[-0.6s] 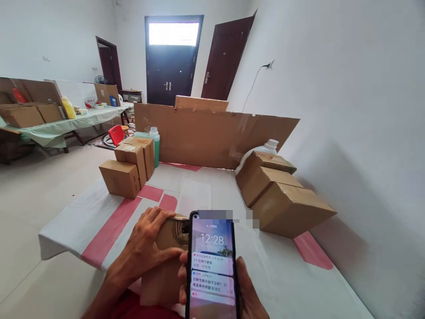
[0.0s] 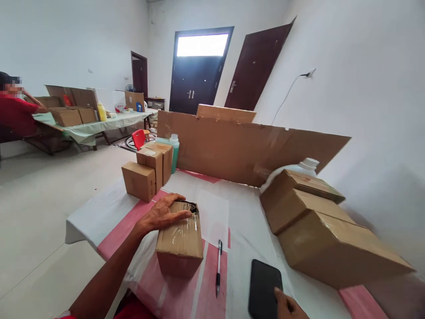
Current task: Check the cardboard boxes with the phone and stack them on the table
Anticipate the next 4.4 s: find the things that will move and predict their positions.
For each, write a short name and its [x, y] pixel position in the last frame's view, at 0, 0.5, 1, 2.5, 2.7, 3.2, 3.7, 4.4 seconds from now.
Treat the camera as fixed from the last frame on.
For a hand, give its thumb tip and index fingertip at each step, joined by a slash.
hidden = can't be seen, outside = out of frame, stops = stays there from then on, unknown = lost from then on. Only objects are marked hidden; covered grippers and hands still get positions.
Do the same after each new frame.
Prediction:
taped cardboard box with torn corner: [180, 239] [157, 236] [137, 234] [124, 190] stops
long cardboard box with torn corner: [339, 251] [339, 251] [339, 251] [339, 251] [371, 257] [230, 205] [194, 207] [199, 220]

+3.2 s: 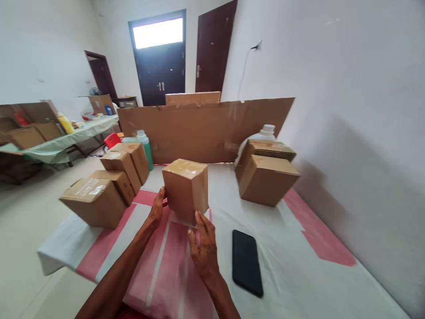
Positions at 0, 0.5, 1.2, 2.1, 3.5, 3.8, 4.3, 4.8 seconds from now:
black and clear pen: [200, 250] [200, 250] [200, 250] [200, 250] [200, 250] [199, 246] [216, 243] [211, 242]
long cardboard box with torn corner: [186, 190] [163, 201] [164, 212] [156, 195] [157, 294] [153, 302] stops
left hand: [162, 187]/[171, 185] [145, 217]/[150, 209] [154, 237]/[154, 212] [142, 189]/[146, 183] [163, 245]/[160, 240] [175, 266]/[161, 241] [182, 266]/[163, 244] [182, 265]/[163, 244]
right hand: [191, 231]/[194, 213] [175, 228]/[183, 211] [198, 217]/[192, 209] [162, 212]/[178, 186] [172, 249]/[176, 230] [195, 248]/[205, 260] [193, 237]/[194, 238] [185, 243]/[188, 250]

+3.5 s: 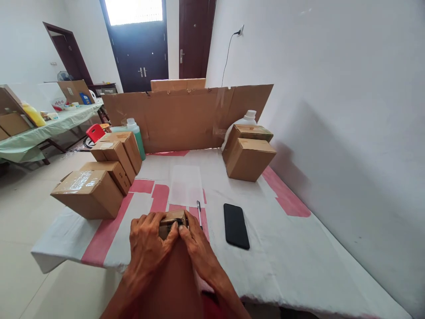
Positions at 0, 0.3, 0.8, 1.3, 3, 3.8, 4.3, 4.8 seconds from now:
black and clear pen: [200, 217] [200, 222] [220, 213] [218, 213] hidden [209, 223] stops
black smartphone: [236, 226] [236, 226] [236, 226] [236, 226] [210, 236] [182, 249] [195, 246] [242, 228]
long cardboard box with torn corner: [174, 261] [175, 269] [177, 272] [177, 272] [176, 262] [171, 265] [167, 268] [175, 260]
left hand: [171, 223]/[167, 219] [185, 238]/[168, 220] [191, 237]/[171, 222] [190, 236]/[170, 223] [183, 236]/[171, 223] unknown
right hand: [180, 225]/[180, 210] [197, 223]/[206, 231] [199, 211]/[199, 213] [193, 217]/[196, 223] [225, 224]/[195, 229] [189, 233]/[161, 247] [207, 228]/[178, 241] [250, 219]/[244, 229]

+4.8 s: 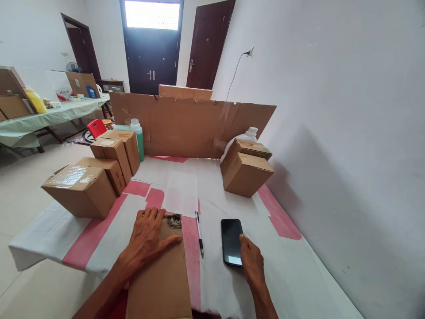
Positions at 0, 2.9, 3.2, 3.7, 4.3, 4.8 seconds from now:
long cardboard box with torn corner: [161, 268] hidden [59, 222] stops
small cardboard box with corner hole: [248, 175] [243, 169] [185, 172] [162, 189] [166, 199] [166, 209]
right hand: [242, 234]/[235, 243] [244, 188]/[248, 183] [179, 210]/[183, 192] [180, 198]/[181, 188] [185, 202]/[181, 198] [200, 227]/[199, 237]

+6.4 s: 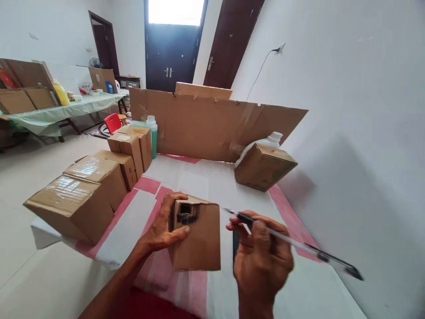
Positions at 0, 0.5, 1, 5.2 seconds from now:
black and clear pen: [292, 243] [223, 226] stops
small cardboard box with corner hole: [195, 234] [196, 232] [197, 235] [151, 183]
left hand: [189, 227]/[187, 199] [189, 225]/[188, 198] [191, 228]/[189, 199] [133, 200]/[132, 190]
right hand: [259, 217]/[256, 216] [218, 233]/[218, 240] [238, 249]/[256, 258] [170, 173]/[169, 171]

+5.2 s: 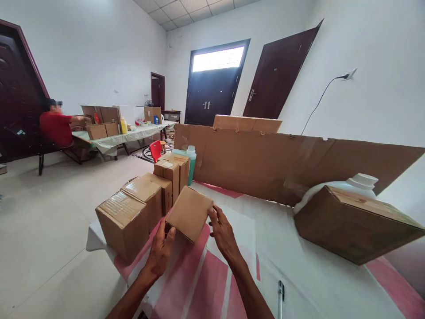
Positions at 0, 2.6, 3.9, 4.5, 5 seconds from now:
small cardboard box with corner hole: [189, 214] [175, 207] stops
cardboard box with green print: [352, 226] [264, 239] [232, 257] [236, 231] [269, 234]
left hand: [171, 227]/[170, 216] [229, 283]/[220, 247] [190, 236]/[193, 227] [194, 215]/[196, 204] [236, 215]/[227, 197]
right hand: [212, 208]/[209, 205] [280, 274]/[257, 257] unknown

